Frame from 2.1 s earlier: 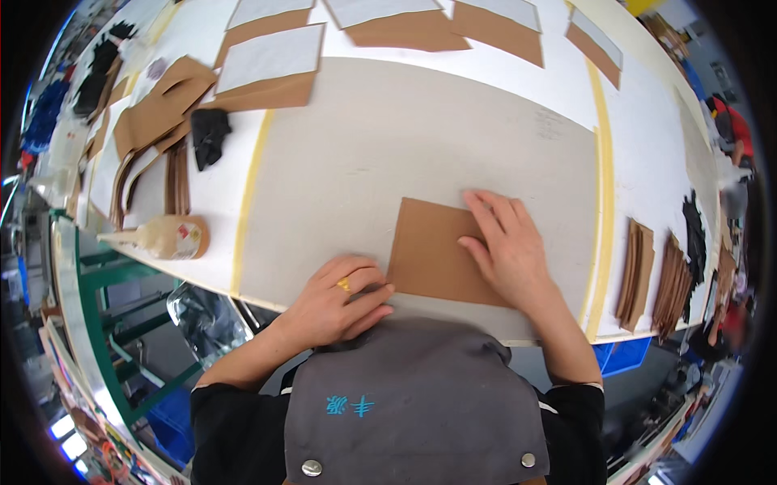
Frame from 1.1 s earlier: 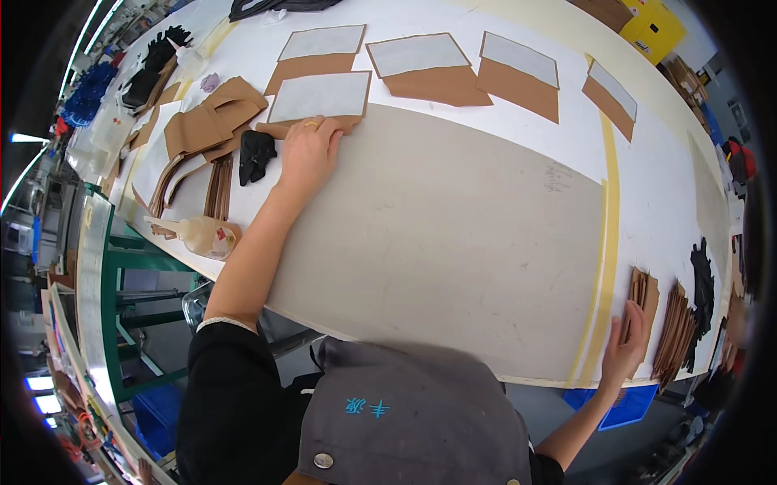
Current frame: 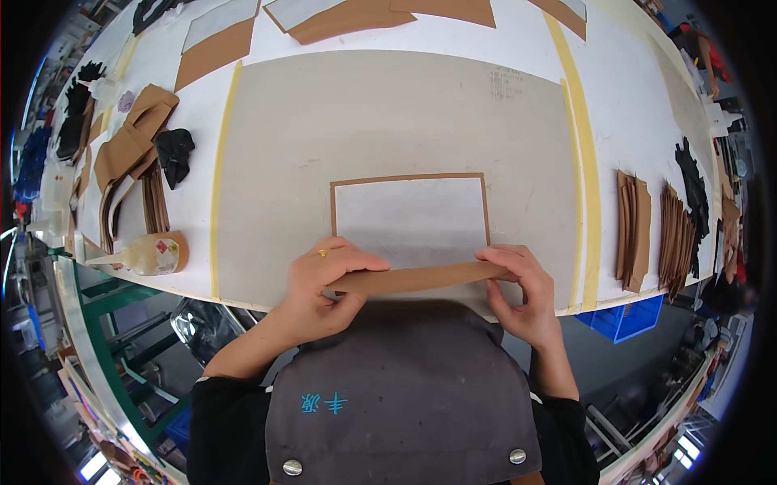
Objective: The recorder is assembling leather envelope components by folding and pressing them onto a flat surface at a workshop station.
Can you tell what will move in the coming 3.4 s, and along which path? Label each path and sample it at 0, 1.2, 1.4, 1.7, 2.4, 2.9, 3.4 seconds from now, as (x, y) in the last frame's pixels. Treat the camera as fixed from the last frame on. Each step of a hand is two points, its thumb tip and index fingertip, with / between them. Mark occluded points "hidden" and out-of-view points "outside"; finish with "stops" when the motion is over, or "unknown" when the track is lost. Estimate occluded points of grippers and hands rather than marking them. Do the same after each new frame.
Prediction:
brown leather panel with white lining: (410, 240) (400, 226) (399, 218) (397, 210) (400, 209) stops
left hand: (363, 280)/(382, 262) (354, 242)/(364, 230) (345, 223)/(347, 201) (349, 223)/(352, 206) (351, 226)/(354, 211) (339, 227)/(342, 213) (345, 226)/(349, 207)
right hand: (489, 277)/(484, 248) (486, 238)/(493, 203) (489, 220)/(487, 203) (487, 214)/(478, 204) (492, 221)/(483, 208) (481, 223)/(474, 206) (483, 222)/(476, 207)

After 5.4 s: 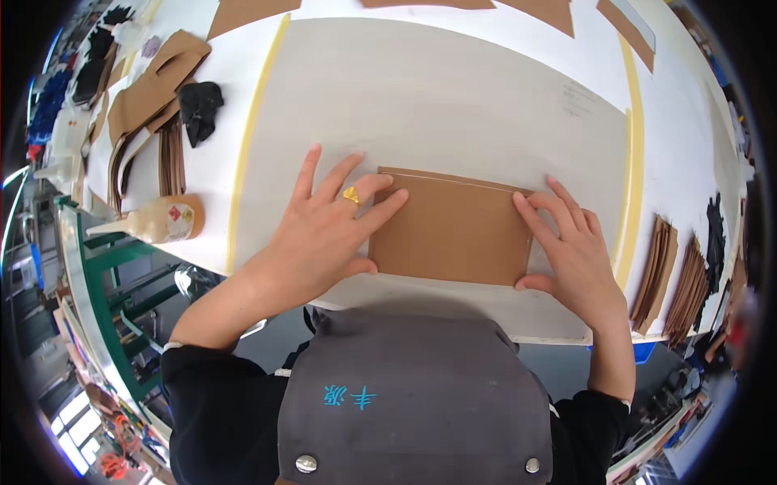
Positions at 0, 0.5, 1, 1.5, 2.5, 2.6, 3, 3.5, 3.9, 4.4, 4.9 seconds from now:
brown leather panel with white lining: (452, 228) (441, 227) (450, 228) (451, 222) (471, 214) (532, 209) (670, 271) (661, 277) stops
brown leather panel with white lining: (427, 4) (427, 4) (427, 4) (427, 4) (427, 4) (427, 4) outside (476, 219) (468, 251) (469, 217) (463, 217)
left hand: (362, 265)/(402, 194) (376, 273)/(388, 231) (396, 289)/(400, 269) (462, 289)/(499, 237) (466, 83)/(470, 49) (421, 31)/(422, 4) outside (436, 260)/(451, 252) (394, 278)/(409, 256) (389, 213)/(387, 179) (394, 217)/(403, 202)
right hand: (525, 288)/(517, 198) (493, 264)/(501, 191) (412, 224)/(396, 158) (440, 322)/(454, 256) (488, 257)/(491, 242) (561, 239)/(566, 227) (655, 293)/(659, 291) (495, 278)/(500, 251) (522, 296)/(515, 279) (536, 243)/(551, 205) (533, 246)/(529, 229)

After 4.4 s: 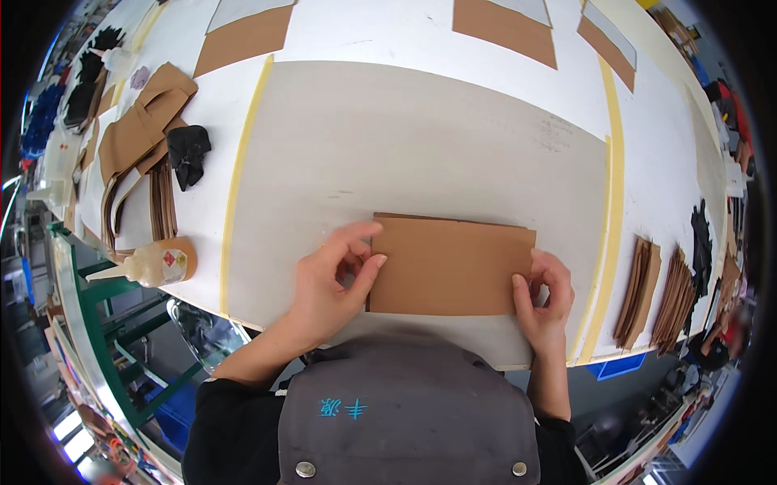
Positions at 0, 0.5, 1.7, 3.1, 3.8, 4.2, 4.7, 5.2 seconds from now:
brown leather panel with white lining: (452, 264) (448, 264) (446, 269) (436, 261) (448, 260) (443, 260) (456, 256) (455, 248)
left hand: (375, 258)/(373, 226) (380, 261)/(388, 248) (375, 257)/(385, 245) (353, 305)/(374, 229) (389, 322)/(399, 302) (404, 324)/(410, 267) (428, 291)/(429, 208) (404, 181)/(372, 117)
right hand: (518, 279)/(532, 245) (515, 281)/(511, 266) (506, 281)/(506, 265) (489, 315)/(500, 242) (406, 261)/(399, 196) (419, 293)/(441, 219) (492, 276)/(529, 222) (461, 345)/(496, 273)

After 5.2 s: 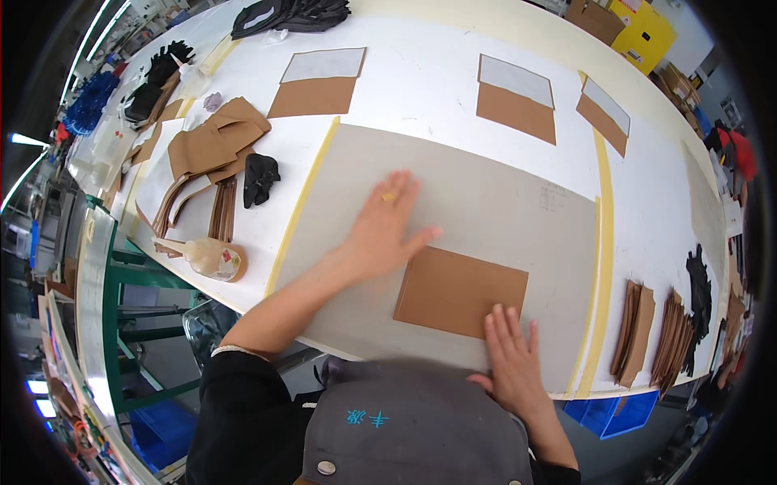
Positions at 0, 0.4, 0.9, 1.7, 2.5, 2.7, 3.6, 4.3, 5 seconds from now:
brown leather panel with white lining: (460, 293) (460, 293) (460, 293) (641, 323) (635, 334) stops
brown leather panel with white lining: (318, 82) (323, 86) (327, 83) (470, 251) (468, 312) (475, 302) stops
left hand: (429, 233)/(408, 181) (347, 121)/(337, 115) (328, 105)/(324, 105) (490, 299)/(497, 287) (422, 334)/(425, 316) (418, 306)/(419, 262) (404, 305)/(418, 292) (404, 302)/(417, 288) (401, 301)/(414, 288)
right hand: (466, 379)/(500, 314) (466, 387)/(509, 326) (501, 365)/(541, 314) (624, 350)/(638, 340) (501, 349)/(508, 333) (513, 332)/(525, 308) (518, 330)/(517, 315) stops

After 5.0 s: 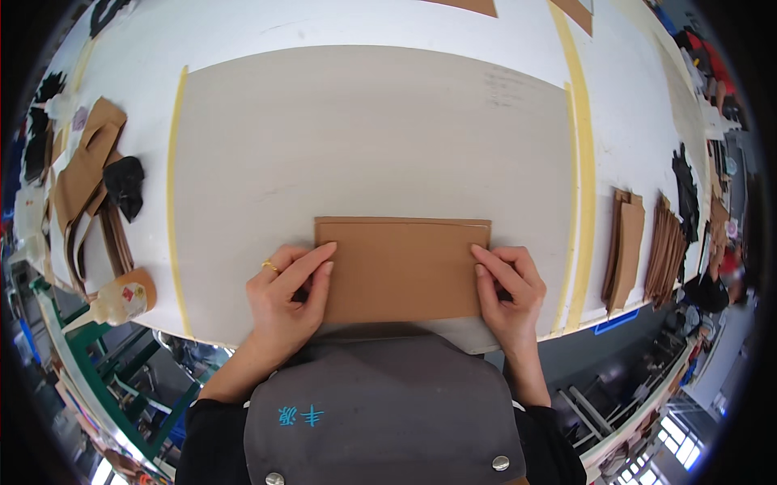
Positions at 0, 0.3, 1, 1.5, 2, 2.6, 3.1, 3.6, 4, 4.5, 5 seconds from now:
brown leather panel with white lining: (402, 269) (404, 268) (388, 261) (379, 243) (383, 237) (384, 255) (403, 248) (414, 256) (665, 229) (635, 251) (635, 251)
brown leather panel with white lining: (467, 6) (467, 6) (467, 6) (467, 6) (467, 6) (467, 6) (467, 6) (467, 6) (467, 6) (467, 6) (408, 7)
left hand: (324, 264)/(333, 246) (324, 263)/(332, 244) (318, 273)/(321, 245) (338, 258)/(350, 208) (331, 271)/(341, 204) (299, 308)/(316, 235) (386, 273)/(387, 207) (370, 284)/(357, 211) (351, 280)/(324, 197) (351, 262)/(343, 207) (383, 255)/(354, 189)
right hand: (484, 264)/(479, 245) (484, 265)/(480, 245) (458, 274)/(469, 248) (425, 260)/(437, 215) (419, 271)/(443, 209) (453, 309)/(456, 228) (387, 287)/(409, 212) (434, 299)/(427, 258) (651, 277)/(661, 257) (549, 104)/(552, 82) (455, 65)/(457, 63)

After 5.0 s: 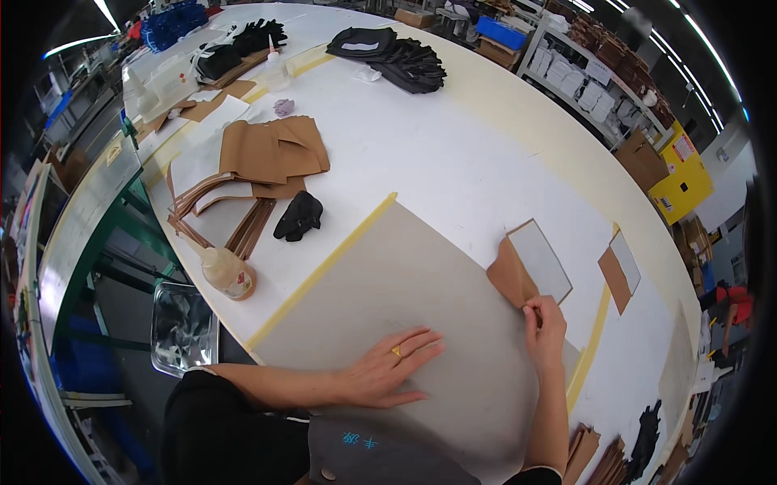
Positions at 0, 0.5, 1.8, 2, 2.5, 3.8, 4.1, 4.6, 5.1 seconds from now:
brown leather panel with white lining: (528, 267) (458, 395) (457, 405) (458, 405) (457, 407) (453, 409) stops
left hand: (424, 395)/(442, 350) (391, 418)/(417, 417) (409, 382)/(424, 375) (408, 382)/(424, 375) (402, 377)/(417, 371) (388, 408)/(434, 373) (373, 408)/(430, 374) (381, 419)/(408, 399) (380, 426)/(398, 410)
right hand: (526, 310)/(528, 310) (434, 452)/(452, 442) (485, 435)/(488, 428) (486, 435)/(489, 427) (481, 432)/(485, 423) (464, 452)/(494, 410) (467, 463)/(492, 414) (447, 451)/(474, 408) (416, 398)/(431, 358)

